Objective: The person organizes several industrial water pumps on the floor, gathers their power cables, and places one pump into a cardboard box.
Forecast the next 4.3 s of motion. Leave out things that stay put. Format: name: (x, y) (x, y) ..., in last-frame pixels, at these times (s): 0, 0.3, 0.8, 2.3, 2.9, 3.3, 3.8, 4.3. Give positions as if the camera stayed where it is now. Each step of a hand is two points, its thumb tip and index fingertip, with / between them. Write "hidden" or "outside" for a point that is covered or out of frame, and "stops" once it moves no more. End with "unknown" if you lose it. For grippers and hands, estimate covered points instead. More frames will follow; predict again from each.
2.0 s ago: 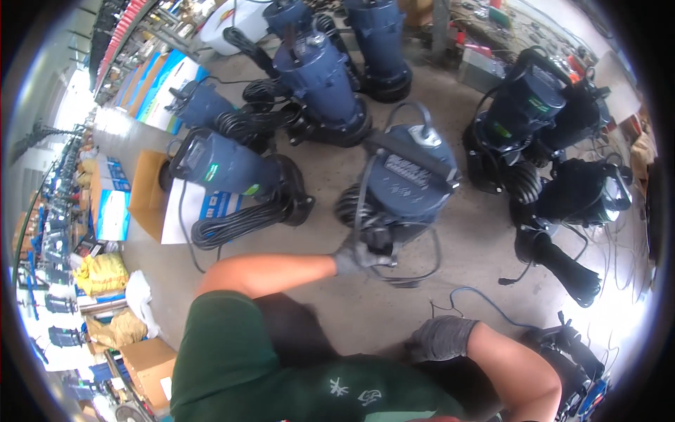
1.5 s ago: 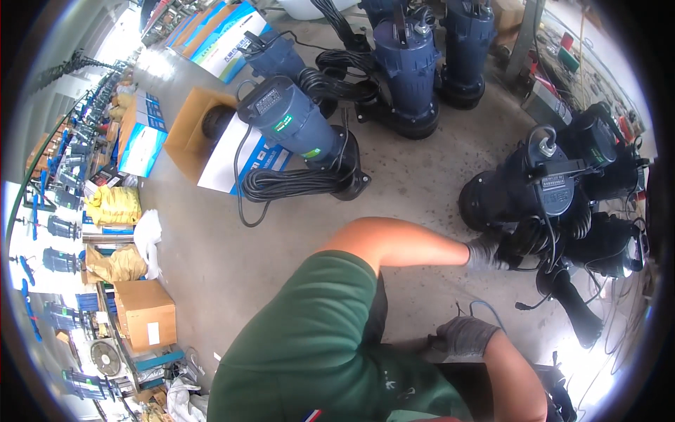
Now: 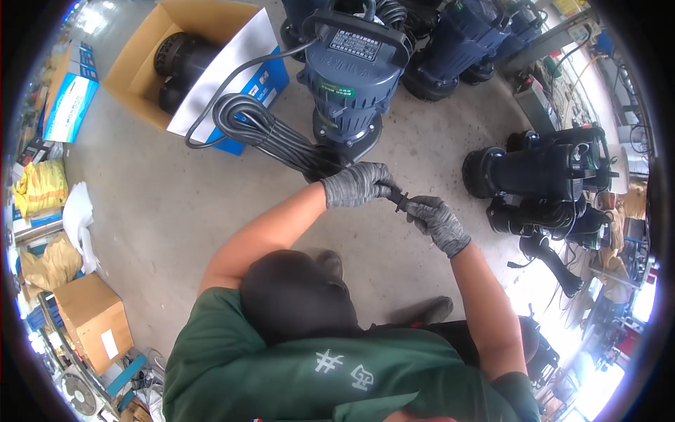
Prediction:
black test connector with blue lead: (411, 207) (407, 198) (411, 206) (380, 206) (381, 206) (379, 204) (385, 202) (390, 206)
left hand: (389, 196)/(395, 190) (390, 190)/(401, 182) (395, 212)/(403, 193) (370, 175)/(359, 167) unknown
right hand: (411, 204)/(406, 211) (409, 199)/(407, 208) (408, 198)/(405, 209) (375, 211)/(376, 209) (374, 211)/(377, 208) (375, 210)/(378, 207) (386, 203)/(383, 202) (391, 206)/(387, 204)

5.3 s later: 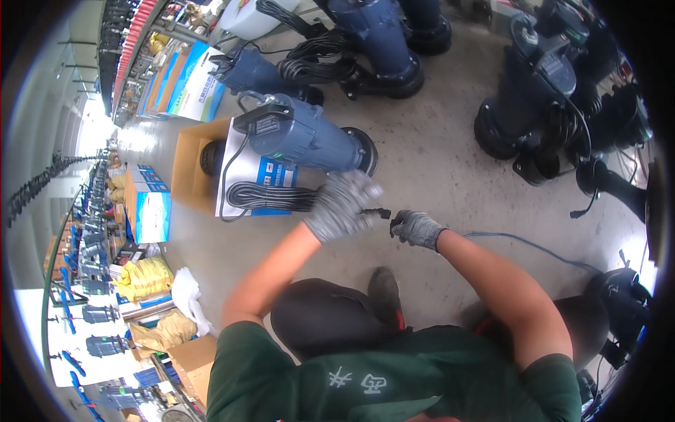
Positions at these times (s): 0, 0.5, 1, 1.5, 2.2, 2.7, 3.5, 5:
dark blue water pump with cable: (306, 139) (305, 150) (272, 160) (297, 167) (332, 100) (367, 88) (411, 119) (457, 103)
black test connector with blue lead: (395, 225) (382, 244) (383, 249) (390, 252) (397, 273) (400, 269) (401, 269) (423, 264)
left hand: (371, 214)/(372, 189) (243, 127)/(240, 126) (199, 145)/(206, 143) (234, 162)/(231, 157) (294, 60)/(289, 57) (313, 43)/(307, 36) (419, 106)/(398, 74) (354, 99)/(344, 92)
right hand: (393, 230)/(394, 229) (381, 250)/(386, 247) (383, 255)/(387, 254) (388, 256)/(392, 256) (398, 284)/(403, 281) (400, 276)/(405, 276) (399, 276)/(404, 278) (422, 267)/(423, 269)

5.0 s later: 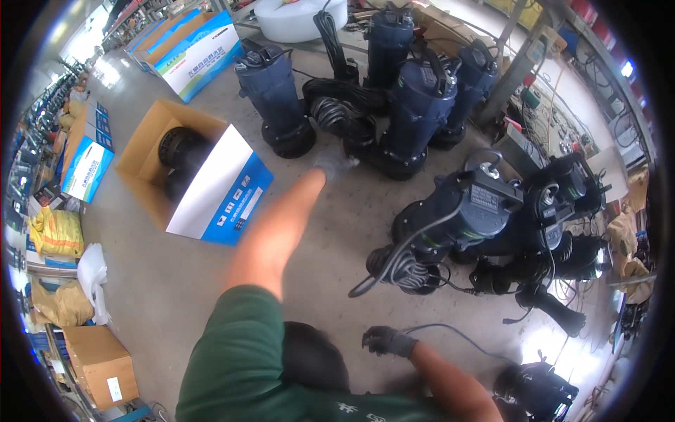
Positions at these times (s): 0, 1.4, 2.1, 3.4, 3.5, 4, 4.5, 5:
dark blue water pump with cable: (417, 114) (411, 123) (403, 125) (401, 129) (401, 129) (413, 123) (408, 134) (342, 201)
black test connector with blue lead: (367, 340) (354, 340) (365, 250) (370, 238) (370, 237) (374, 235) (368, 250) (349, 316)
left hand: (353, 161)/(346, 148) (381, 199)/(387, 177) (369, 199)/(368, 199) (372, 217)/(375, 212) (373, 218)/(377, 214) (369, 182)/(370, 192) (372, 193)/(368, 188) (338, 268)/(339, 263)
right hand: (366, 343)/(364, 343) (353, 340)/(355, 342) (365, 249)/(363, 249) (372, 236)/(371, 234) (372, 234)/(372, 232) (377, 231)/(377, 228) (365, 244)/(367, 232) (345, 310)/(345, 305)

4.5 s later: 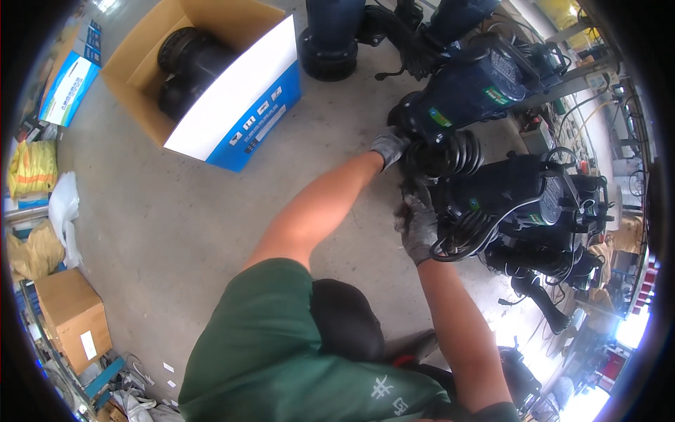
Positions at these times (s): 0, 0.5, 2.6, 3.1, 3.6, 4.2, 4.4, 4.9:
dark blue water pump with cable: (464, 93) (388, 140) hidden hidden hidden (338, 193) (329, 186) (352, 178)
black test connector with blue lead: (407, 203) (379, 274) (409, 216) (404, 223) (364, 264) (330, 276) (317, 269) (307, 272)
left hand: (409, 139)/(402, 134) (359, 214)/(358, 209) unknown
right hand: (407, 196)/(408, 182) (375, 266)/(378, 262) (413, 212)/(401, 207) (398, 226)/(392, 222) (361, 266)/(363, 264) (327, 279)/(326, 272) (317, 278)/(316, 270) (311, 279)/(307, 271)

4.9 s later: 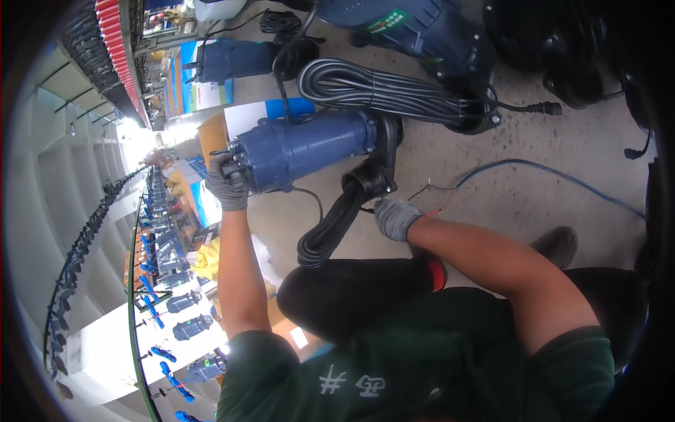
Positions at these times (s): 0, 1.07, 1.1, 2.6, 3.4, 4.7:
dark blue water pump with cable: (308, 146) (298, 148) (296, 148) (339, 109) (345, 99) outside
black test connector with blue lead: (379, 211) (370, 212) (367, 212) (446, 203) (475, 217) (366, 151)
left hand: (237, 165)/(229, 155) (221, 165)/(223, 164) (219, 165)/(221, 164) (301, 173)/(281, 163) (388, 166)/(372, 141) (379, 45)/(377, 41)
right hand: (382, 215)/(382, 210) (368, 215)/(372, 209) (367, 216)/(373, 208) (438, 208)/(443, 206) (467, 221)/(459, 210) (369, 157)/(360, 133)

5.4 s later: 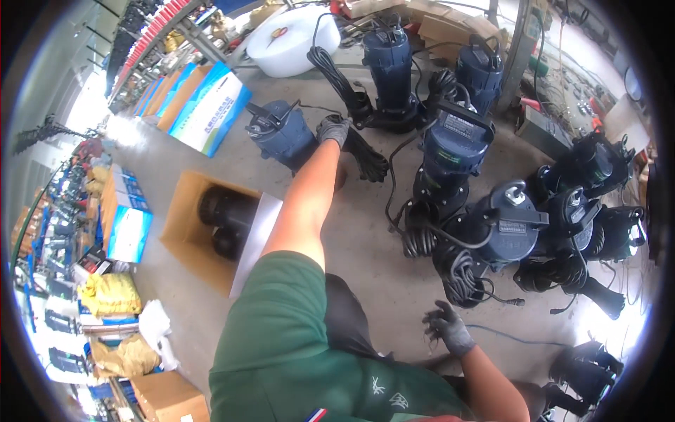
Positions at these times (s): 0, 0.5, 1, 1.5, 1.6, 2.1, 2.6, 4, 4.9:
dark blue water pump with cable: (288, 139) (319, 139) (323, 141) (323, 141) (323, 141) (323, 141) (323, 141) (323, 141) (332, 130)
black test connector with blue lead: (431, 322) (397, 281) (359, 262) (395, 255) (396, 259) (393, 258) (388, 259) (386, 258) (370, 252)
left hand: (340, 118)/(325, 119) (377, 141)/(372, 131) (356, 187)/(371, 191) (370, 252)/(378, 246) (372, 251)/(376, 247) (378, 243)/(380, 241) (379, 244)/(377, 244) (357, 256)/(360, 254) (316, 89)/(314, 75)
right hand: (430, 321)/(433, 302) (390, 283)/(394, 265) (360, 263)/(363, 247) (394, 254)/(394, 247) (395, 257)/(394, 250) (390, 262)/(388, 261) (384, 265)/(384, 264) (382, 256)/(383, 250) (369, 251)/(365, 251)

